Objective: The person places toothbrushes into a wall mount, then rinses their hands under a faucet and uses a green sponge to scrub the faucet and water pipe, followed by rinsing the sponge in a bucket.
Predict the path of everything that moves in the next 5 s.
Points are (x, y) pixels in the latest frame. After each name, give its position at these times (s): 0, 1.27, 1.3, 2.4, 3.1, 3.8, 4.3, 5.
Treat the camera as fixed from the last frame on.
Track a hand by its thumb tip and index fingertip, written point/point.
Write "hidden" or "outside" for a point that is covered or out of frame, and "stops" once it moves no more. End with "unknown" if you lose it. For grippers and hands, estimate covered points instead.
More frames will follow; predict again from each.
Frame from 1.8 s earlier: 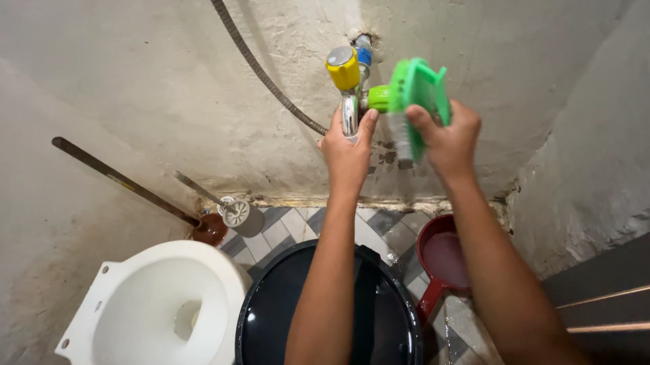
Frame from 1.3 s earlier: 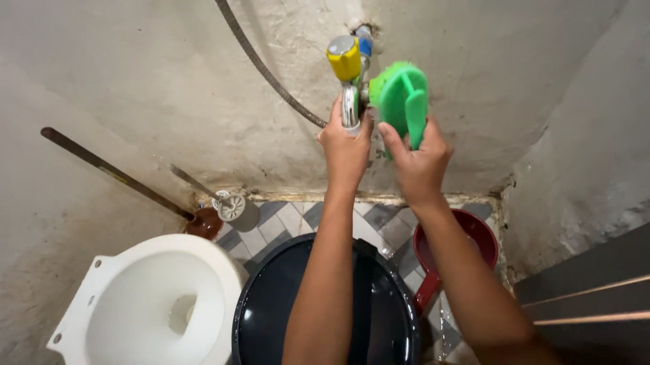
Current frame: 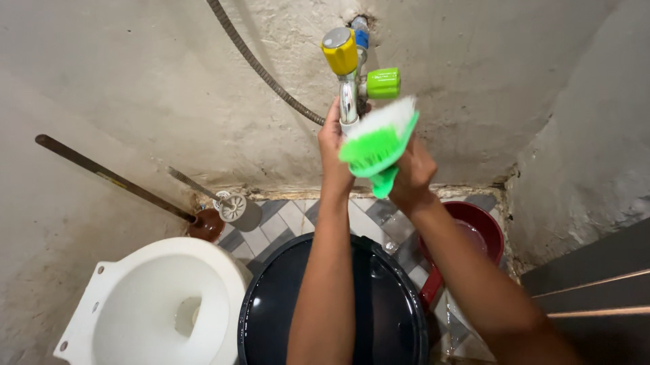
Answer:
green scrub brush: (379, 144) (411, 68) (414, 77) (459, 249) (452, 238) (415, 56) (412, 63) (452, 66)
left hand: (363, 120)/(354, 92) (376, 101)/(363, 95) (376, 100)/(363, 95) (379, 109)/(362, 99) (379, 89)/(386, 67) (367, 104)/(369, 81) (376, 103)/(375, 83) (379, 107)/(373, 84)
right hand: (375, 149)/(387, 138) (403, 63)/(429, 79) (402, 71)/(427, 87) (457, 230)/(461, 227) (447, 229)/(458, 237) (386, 81)/(419, 67) (392, 82)/(419, 79) (430, 68)/(455, 73)

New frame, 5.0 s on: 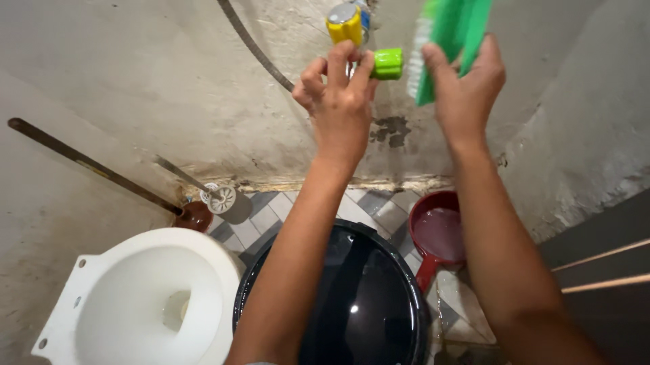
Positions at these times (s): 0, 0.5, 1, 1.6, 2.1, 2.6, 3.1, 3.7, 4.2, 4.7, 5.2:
green scrub brush: (447, 43) (435, 88) (431, 82) (406, 27) (366, 18) (413, 62) (409, 20) (297, 32) (307, 31) outside outside
left hand: (375, 85)/(371, 60) (375, 82)/(367, 57) (363, 84)/(367, 57) (347, 66)/(338, 33) (375, 88)/(345, 30) (346, 26)/outside (360, 30)/(338, 3) (341, 93)/(345, 81) (343, 88)/(358, 88) (343, 85)/(358, 90) (344, 91)/(357, 86)
right hand: (426, 44)/(449, 50) (429, 96)/(422, 100) (429, 91)/(421, 98) (392, 22)/(421, 27) (345, 29)/(382, 4) (397, 70)/(448, 66) (401, 10)/(441, 11) (315, 47)/(314, 26) (319, 35)/(316, 15) (307, 10)/(309, 0) (308, 22)/(311, 17)

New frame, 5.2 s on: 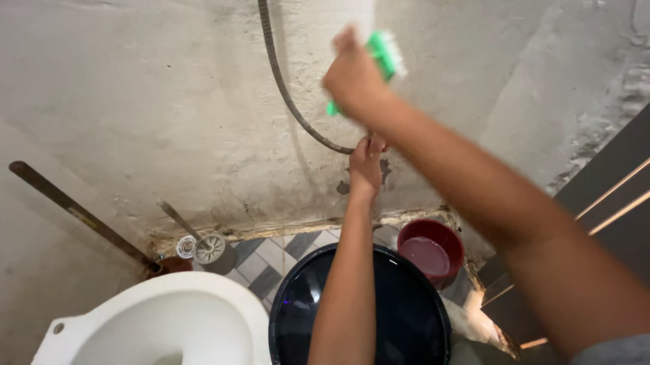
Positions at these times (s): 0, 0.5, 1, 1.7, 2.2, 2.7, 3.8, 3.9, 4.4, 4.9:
green scrub brush: (374, 61) (381, 52) (400, 55) (375, 97) (375, 103) (391, 104) (383, 112) (393, 94) (383, 120) (377, 97)
left hand: (380, 140)/(382, 138) (379, 133)/(384, 135) (388, 137)/(393, 141) (380, 205)/(377, 192) (369, 211)/(367, 202) (367, 212)/(367, 204) (362, 217)/(359, 210) (362, 216)/(360, 211) (362, 218)/(361, 214) (366, 218)/(366, 215)
right hand: (361, 90)/(367, 87) (362, 93)/(366, 65) (399, 33)/(407, 48) (373, 122)/(378, 84) (370, 128)/(354, 93) (368, 114)/(358, 96) (351, 120)/(359, 121) (357, 108)/(358, 109) (365, 136)/(353, 113) (347, 109)/(343, 108)

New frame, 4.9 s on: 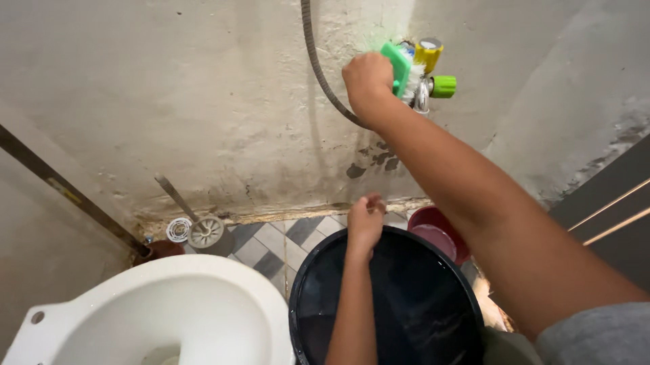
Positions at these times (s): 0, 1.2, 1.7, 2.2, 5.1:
green scrub brush: (400, 71) (440, 117) (429, 142) (417, 149) (362, 50)
left hand: (379, 202)/(379, 199) (372, 119)/(371, 103) (388, 102)/(385, 91) (383, 102)/(383, 94) (412, 106)/(394, 97)
right hand: (366, 82)/(361, 81) (433, 138)/(453, 96) (417, 154)/(446, 123) (410, 160)/(427, 144) (371, 65)/(384, 50)

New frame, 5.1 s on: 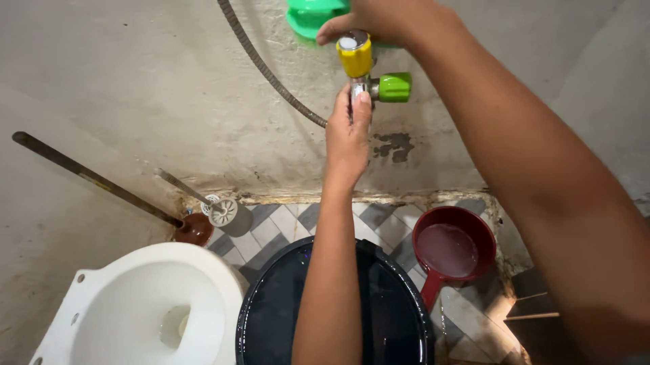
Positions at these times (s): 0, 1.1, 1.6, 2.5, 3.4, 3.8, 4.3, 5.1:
green scrub brush: (323, 18) (395, 66) (380, 77) (371, 78) (315, 126) (286, 75) (320, 84) (327, 71)
left hand: (365, 95)/(358, 79) (362, 102)/(346, 91) (368, 103)/(356, 96) (366, 106)/(351, 97) (298, 142)/(298, 119) (273, 87)/(273, 70) (323, 97)/(315, 83) (318, 79)/(312, 65)
right hand: (330, 39)/(359, 11) (451, 61)/(375, 69) (438, 66)/(376, 72) (407, 62)/(352, 85) (271, 173)/(281, 134) (294, 128)/(291, 111) (379, 89)/(385, 84) (377, 88)/(384, 78)

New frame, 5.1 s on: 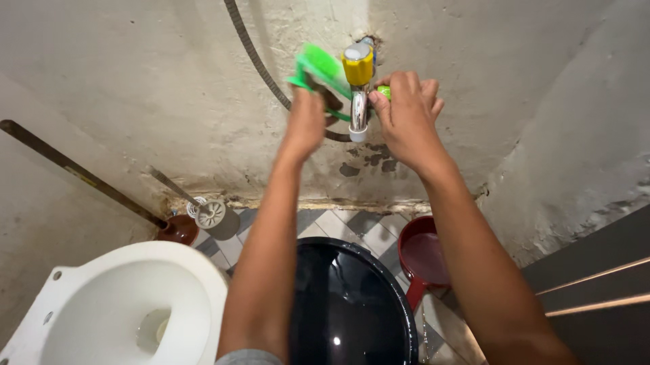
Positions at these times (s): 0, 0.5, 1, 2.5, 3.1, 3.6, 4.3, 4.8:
green scrub brush: (325, 79) (336, 84) (314, 77) (326, 56) (366, 94) (367, 116) (394, 113) (392, 161)
left hand: (317, 85)/(311, 72) (332, 99)/(328, 83) (309, 88)/(308, 70) (286, 48)/(294, 24) (309, 56)/(346, 43) (312, 62)/(353, 53) (313, 81)/(352, 65) (347, 121)/(364, 110)
right hand: (373, 96)/(379, 88) (373, 97)/(381, 86) (373, 98)/(380, 85) (344, 58)/(359, 41) (344, 104)/(395, 83) (348, 120)/(391, 99) (372, 120)/(408, 109) (372, 167)/(401, 157)

